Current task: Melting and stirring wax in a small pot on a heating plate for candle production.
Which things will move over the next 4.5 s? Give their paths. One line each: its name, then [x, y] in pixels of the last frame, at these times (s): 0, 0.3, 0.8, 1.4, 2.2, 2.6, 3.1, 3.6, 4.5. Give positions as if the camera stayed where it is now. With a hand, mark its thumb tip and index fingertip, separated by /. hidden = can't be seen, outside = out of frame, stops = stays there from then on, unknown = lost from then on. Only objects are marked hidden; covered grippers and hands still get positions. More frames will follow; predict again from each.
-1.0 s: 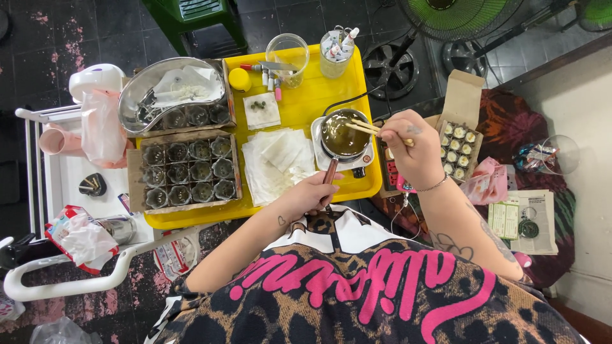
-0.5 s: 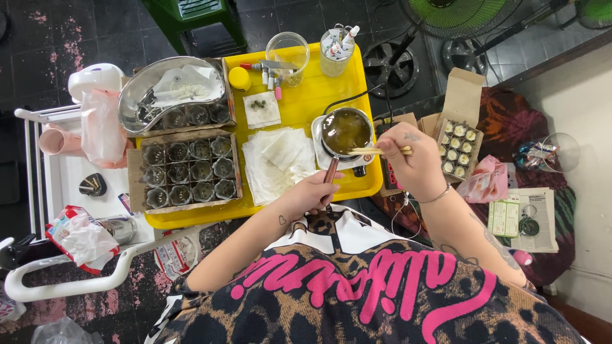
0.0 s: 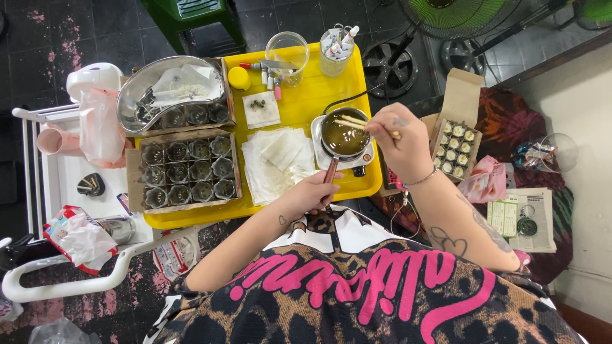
pair of wooden chopsticks: [365, 126] [380, 129] [386, 137] [383, 129] [384, 137] [385, 142] [381, 145] [377, 148] [398, 138]
left hand: [336, 188]/[343, 177] [336, 188]/[343, 177] [341, 190]/[343, 179] [334, 177]/[339, 186] [233, 180]/[217, 165] [238, 177]/[220, 159] [241, 175]/[222, 157] [263, 176]/[260, 163] [310, 173]/[301, 172]
right hand: [369, 126]/[370, 126] [381, 121]/[384, 124] [413, 137]/[402, 136] [399, 120]/[392, 127] [409, 138]/[402, 141] [404, 139]/[398, 148] [404, 150]/[398, 151] [386, 136]/[384, 146] [418, 134]/[412, 141]

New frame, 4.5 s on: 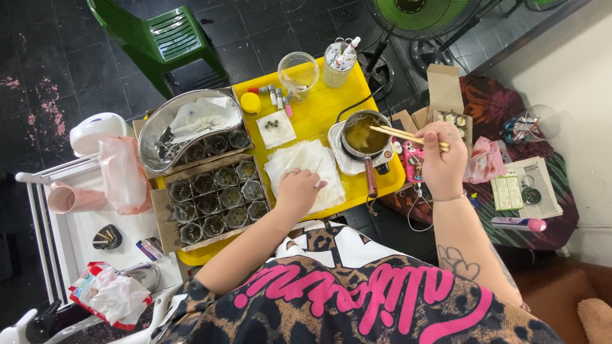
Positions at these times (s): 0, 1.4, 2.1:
crumpled white tissue: [318, 183] [225, 193] [231, 189]
left hand: [324, 184]/[315, 185] [233, 193]/[225, 192] [237, 189]/[234, 189]
right hand: [427, 129]/[420, 137] [432, 124]/[418, 132] [416, 127]/[408, 134]

